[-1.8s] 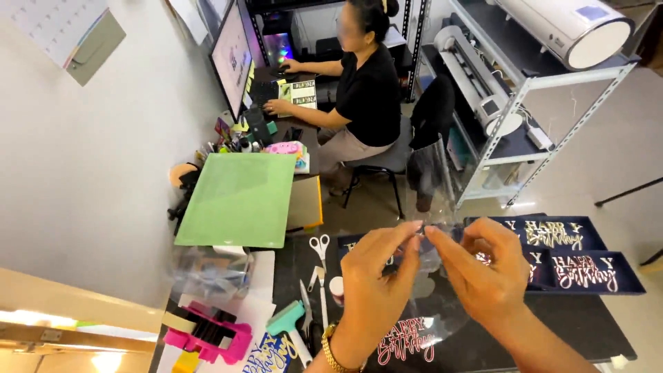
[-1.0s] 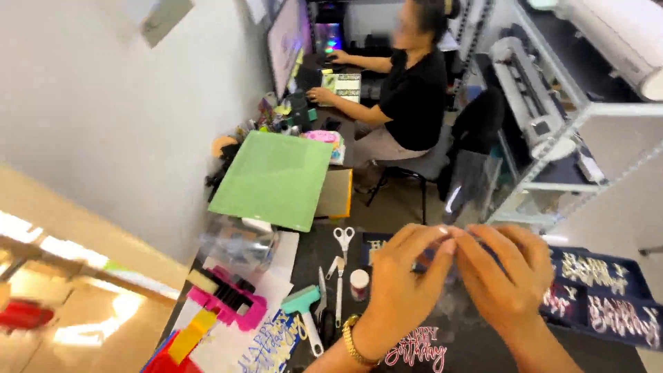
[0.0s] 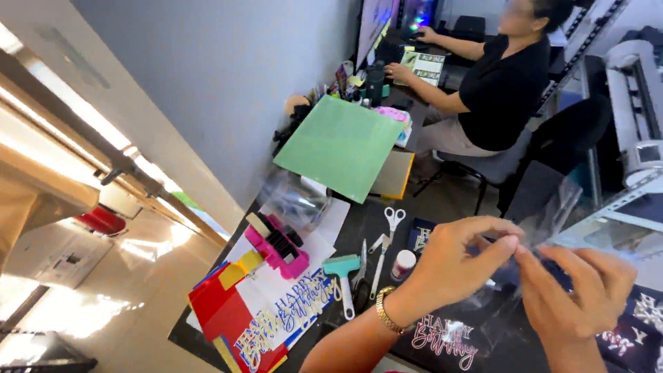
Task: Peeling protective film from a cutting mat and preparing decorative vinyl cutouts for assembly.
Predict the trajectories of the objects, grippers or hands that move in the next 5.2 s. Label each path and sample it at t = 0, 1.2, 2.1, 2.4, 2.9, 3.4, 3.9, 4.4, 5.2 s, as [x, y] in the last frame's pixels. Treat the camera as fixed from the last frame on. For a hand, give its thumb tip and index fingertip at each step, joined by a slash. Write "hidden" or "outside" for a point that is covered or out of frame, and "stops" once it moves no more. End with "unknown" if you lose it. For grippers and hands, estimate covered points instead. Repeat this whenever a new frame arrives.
clear acetate sheet: [513, 254] [505, 243] [488, 262] [448, 240] [385, 199] [422, 227] [529, 321] outside [513, 372]
thin clear protective film: hidden [543, 239] [506, 272] [520, 263] [547, 310] [537, 371] [557, 371] outside hidden
left hand: [511, 240]/[520, 244] [491, 227]/[505, 228] [481, 235]/[491, 209] [429, 225]/[438, 208] [353, 192]/[368, 193] [398, 213]/[414, 218] [552, 300]/[566, 314] outside/[631, 351] outside
right hand: [520, 245]/[517, 250] [587, 247]/[588, 223] [508, 253]/[520, 221] [568, 244]/[620, 245] [577, 317]/[616, 320] outside outside outside outside

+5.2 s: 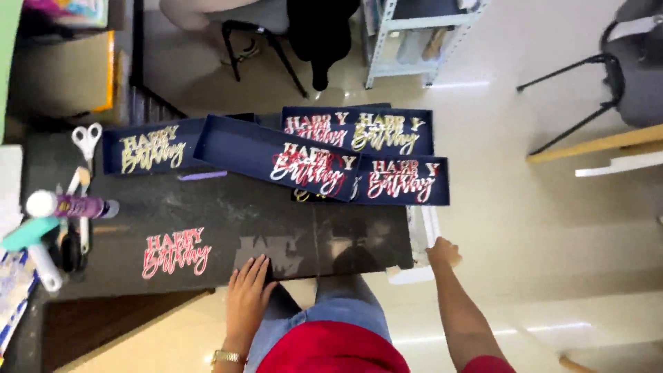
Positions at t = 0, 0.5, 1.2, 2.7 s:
clear acetate sheet: [295, 243] [295, 243] [197, 273] outside
left hand: [272, 283]/[267, 261] [260, 290]/[270, 272] [90, 302]/[105, 295] outside
right hand: [426, 250]/[436, 247] [405, 264]/[417, 260] [247, 251]/[246, 226] outside

